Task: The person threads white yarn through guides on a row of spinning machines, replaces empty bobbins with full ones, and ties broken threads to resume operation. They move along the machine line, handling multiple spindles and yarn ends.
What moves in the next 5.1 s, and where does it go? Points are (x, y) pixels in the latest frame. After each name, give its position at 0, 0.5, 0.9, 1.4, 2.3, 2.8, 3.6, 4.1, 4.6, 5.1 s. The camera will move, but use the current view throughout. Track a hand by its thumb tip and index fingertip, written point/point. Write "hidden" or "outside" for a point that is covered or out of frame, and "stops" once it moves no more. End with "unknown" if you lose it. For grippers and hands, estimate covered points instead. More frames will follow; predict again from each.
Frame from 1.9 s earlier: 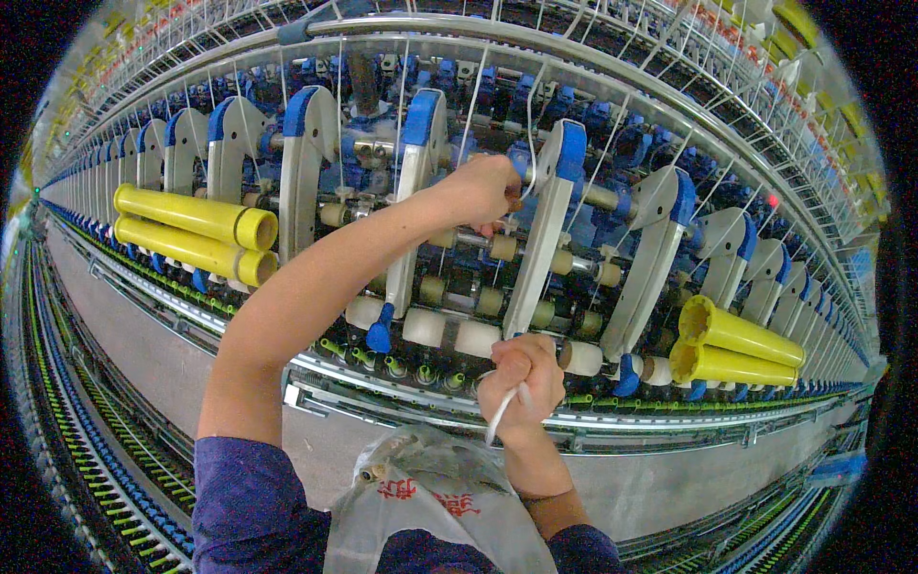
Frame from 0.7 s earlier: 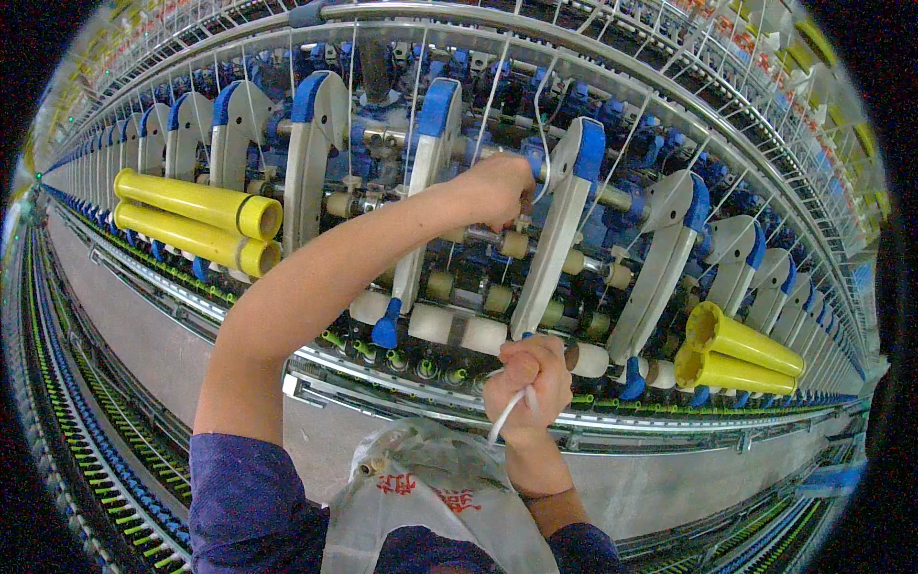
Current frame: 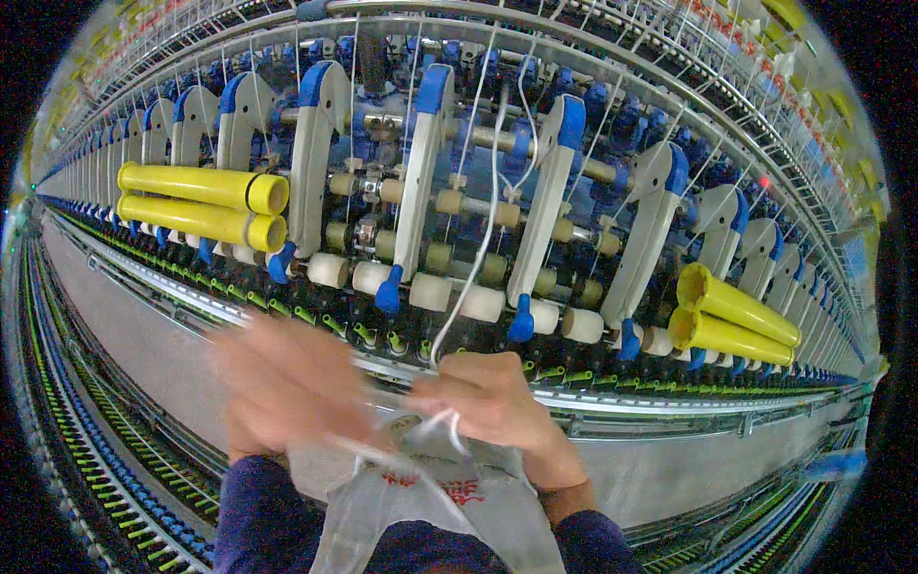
pair of empty yellow tubes: (733, 319) (733, 319) (733, 319) (733, 319) (733, 319) (733, 319) (317, 335) (147, 409) (82, 355) (50, 339)
pair of empty yellow tubes: (201, 204) (201, 204) (201, 204) (201, 204) (201, 204) (201, 204) (201, 204) (196, 159) (83, 268) (68, 287)
piece of white roving: (435, 423) (518, 385) (613, 473) (598, 467) (527, 375) hidden hidden hidden hidden hidden
left hand: (278, 414)/(296, 400) (505, 412)/(514, 396) (480, 259)/(500, 242) (469, 246)/(465, 237) (508, 394)/(515, 351) (420, 470)/(420, 467) (324, 464)/(275, 396) (138, 441)/(136, 410) (78, 366)/(83, 347) (54, 345)/(57, 334)
right hand: (427, 403)/(433, 383) (553, 361)/(520, 328) (574, 465)/(581, 466) (562, 456)/(576, 462) (589, 389)/(538, 384) (716, 385)/(741, 355) (252, 425)/(219, 356) (230, 186)/(195, 119) (91, 300)/(87, 257) (72, 300)/(69, 272)

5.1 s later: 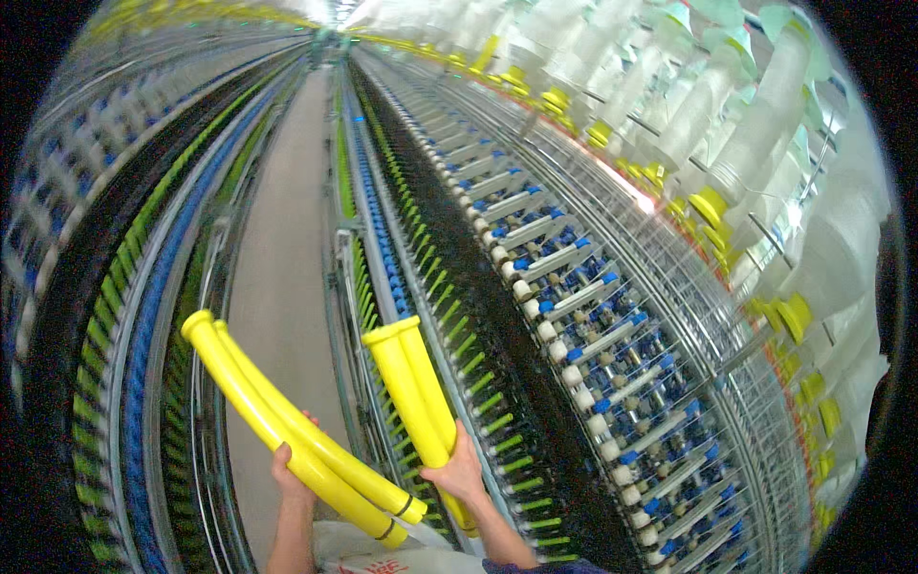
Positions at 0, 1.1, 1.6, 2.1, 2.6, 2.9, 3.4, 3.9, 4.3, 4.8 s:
pair of empty yellow tubes: (297, 441) (317, 136) (344, 121) (345, 108) (347, 98) (360, 89) (370, 84) (384, 78) stops
pair of empty yellow tubes: (425, 420) (449, 140) (430, 115) stops
single empty yellow tube: (488, 53) (488, 53) (488, 53) (488, 53) (488, 53) (488, 53) (396, 64) (388, 68) stops
left hand: (284, 445)/(300, 414) (315, 141)/(323, 147) (343, 123)/(350, 130) (346, 108)/(351, 113) (346, 99)/(350, 103) (358, 90)/(364, 94) (362, 92)/(366, 82) (384, 82)/(389, 77) (391, 80)/(395, 76) (380, 82)/(382, 80)
right hand: (422, 468)/(464, 420) (445, 158)/(465, 134) (426, 125)/(440, 111) (356, 120)/(367, 117) (379, 101)/(383, 103) (414, 56)/(414, 60) (391, 74)/(391, 76) (389, 74)/(395, 70) (389, 79)/(390, 76) (413, 93)/(416, 90)

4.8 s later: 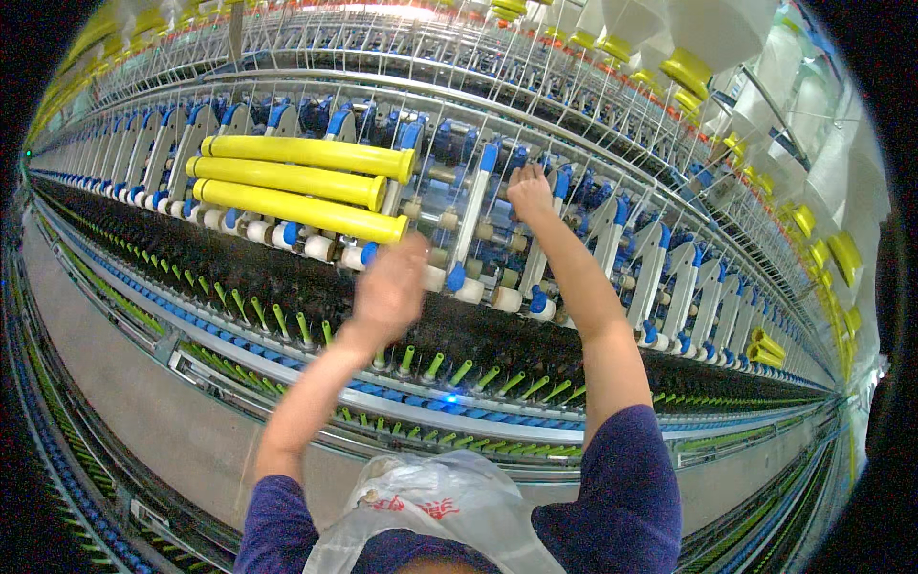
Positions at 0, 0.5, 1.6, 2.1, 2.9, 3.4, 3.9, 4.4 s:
full white roving bobbin: hidden hidden hidden (546, 269) (792, 51) (781, 74) (700, 59) hidden
left hand: (416, 271)/(424, 253) (512, 270)/(506, 263) (534, 270)/(528, 232) (554, 430)/(532, 311) (735, 206)/(737, 185) (771, 37)/(772, 34) (784, 72)/(792, 61) (639, 197)/(633, 185)
right hand: (521, 191)/(521, 172) (521, 233)/(532, 218) unknown

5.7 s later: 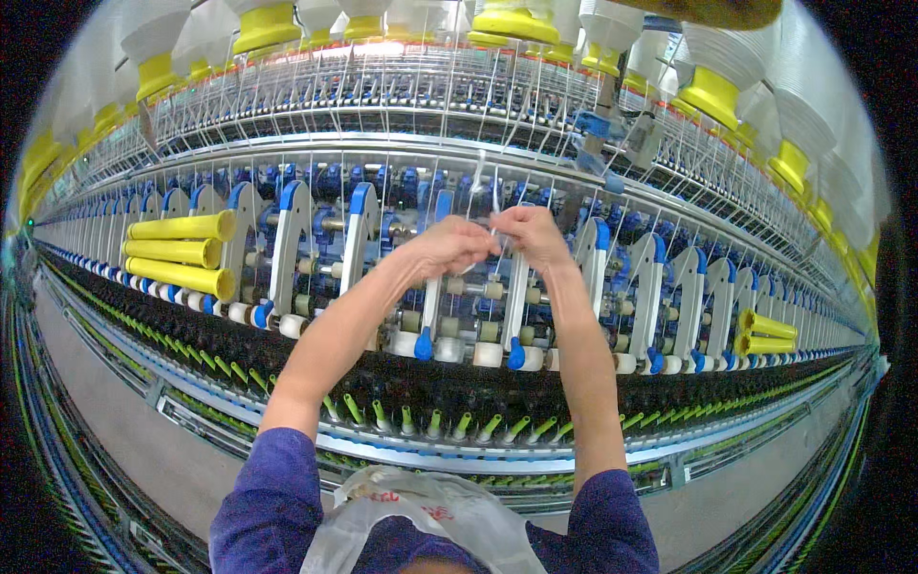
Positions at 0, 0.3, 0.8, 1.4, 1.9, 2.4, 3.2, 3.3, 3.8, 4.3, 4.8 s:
white roving strand: (492, 230) (474, 235) (454, 262) (494, 226) hidden hidden hidden hidden hidden hidden hidden
left hand: (490, 246)/(491, 259) (460, 296)/(459, 297) (371, 255)/(375, 269) (362, 445)/(348, 455) (320, 528)/(328, 531) (328, 492)/(329, 482) (356, 495)/(355, 494) (346, 453)/(349, 449) (328, 419)/(332, 443) (350, 397)/(350, 395) (296, 363)/(317, 362)
right hand: (499, 221)/(494, 224) (480, 236)/(487, 239) (459, 249)/(467, 254) (473, 270)/(483, 260) (345, 471)/(345, 466) (367, 460)/(368, 455) (381, 505)/(380, 500) (394, 509)/(394, 507) (412, 499)/(413, 500) (401, 471)/(401, 470) (335, 454)/(352, 426)

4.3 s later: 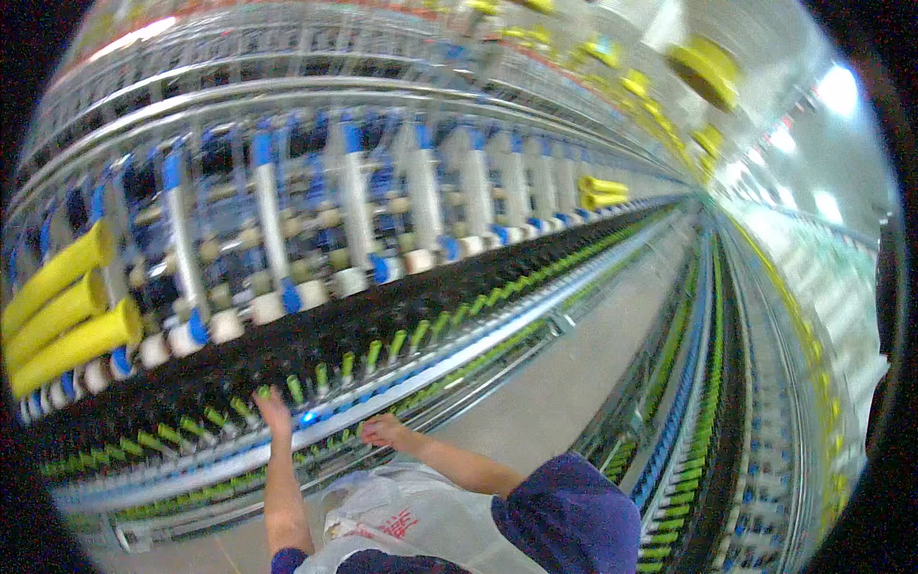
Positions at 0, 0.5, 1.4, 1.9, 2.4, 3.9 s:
green spindle bobbin with white yarn: (268, 400) (299, 398) (281, 392) (255, 420) (280, 417) (472, 458)
left hand: (270, 388)/(266, 387) (244, 368)/(259, 354) (257, 392)/(273, 368) (251, 421)/(246, 409) (255, 405)/(277, 393) (394, 466)/(396, 458)
right hand: (364, 425)/(360, 425) (334, 436)/(328, 398) (351, 406)/(337, 421) (332, 435)/(316, 401) (333, 397)/(340, 406) (323, 433)/(328, 443)

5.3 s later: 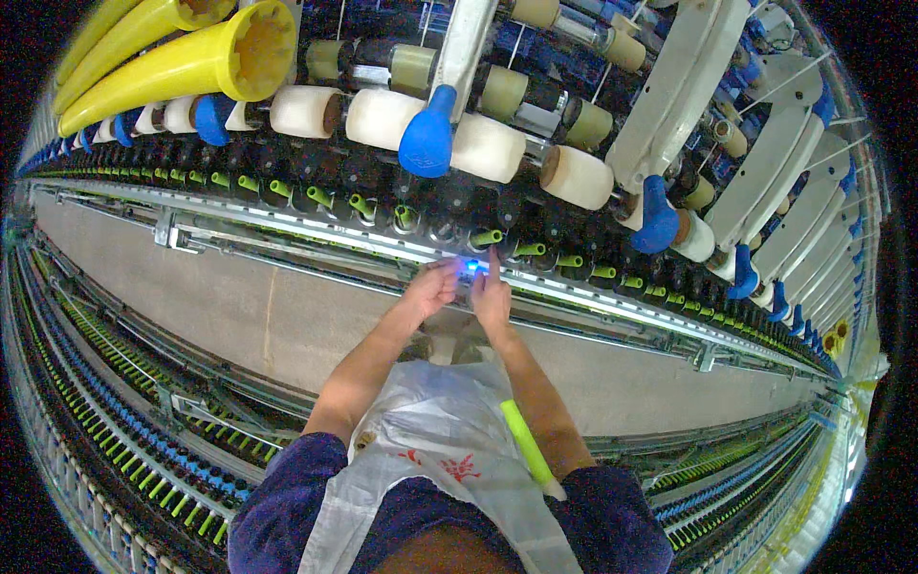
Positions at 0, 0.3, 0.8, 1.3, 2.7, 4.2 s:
green spindle bobbin with white yarn: (534, 452) (518, 449) (537, 447) (511, 451) (570, 453) (613, 505)
left hand: (456, 261)/(460, 266) (434, 271)/(440, 275) (462, 269)/(463, 269) (421, 249)/(424, 249) (477, 268)/(473, 242) (493, 307)/(505, 313)
right hand: (475, 275)/(490, 248) (466, 247)/(474, 242) (465, 284)/(472, 262) (485, 260)/(491, 265) (485, 278)/(493, 273) (591, 104)/(597, 95)

